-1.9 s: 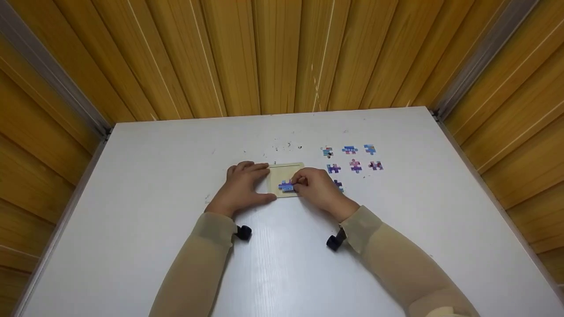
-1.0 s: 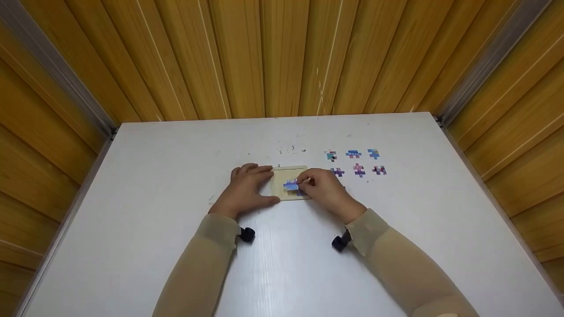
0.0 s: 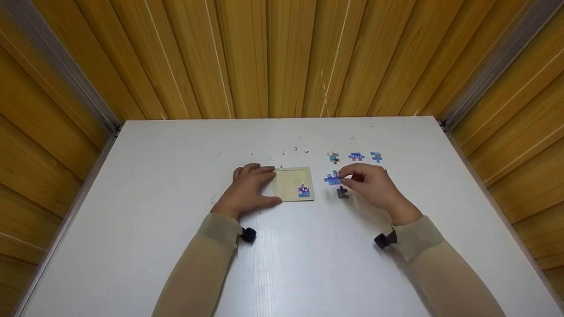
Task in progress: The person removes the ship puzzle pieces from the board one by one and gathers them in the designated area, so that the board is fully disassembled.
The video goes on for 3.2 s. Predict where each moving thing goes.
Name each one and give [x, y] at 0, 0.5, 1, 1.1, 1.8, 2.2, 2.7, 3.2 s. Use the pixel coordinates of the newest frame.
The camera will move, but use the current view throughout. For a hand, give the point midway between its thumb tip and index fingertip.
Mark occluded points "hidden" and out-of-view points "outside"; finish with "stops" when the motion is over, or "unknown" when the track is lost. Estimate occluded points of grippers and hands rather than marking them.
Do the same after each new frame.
wide blue puzzle edge piece: [333, 179] [358, 176] [363, 180] [364, 181] [367, 189] stops
right hand: [345, 182] [369, 179] [374, 185] [374, 186] [379, 193] stops

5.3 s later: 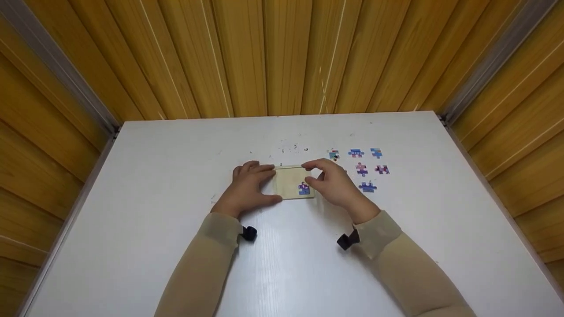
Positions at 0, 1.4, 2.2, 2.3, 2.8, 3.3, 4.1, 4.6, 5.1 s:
right hand: [308, 175] [305, 192] [304, 193] [305, 194] [304, 193] [306, 192] [306, 191] [305, 192] [307, 185]

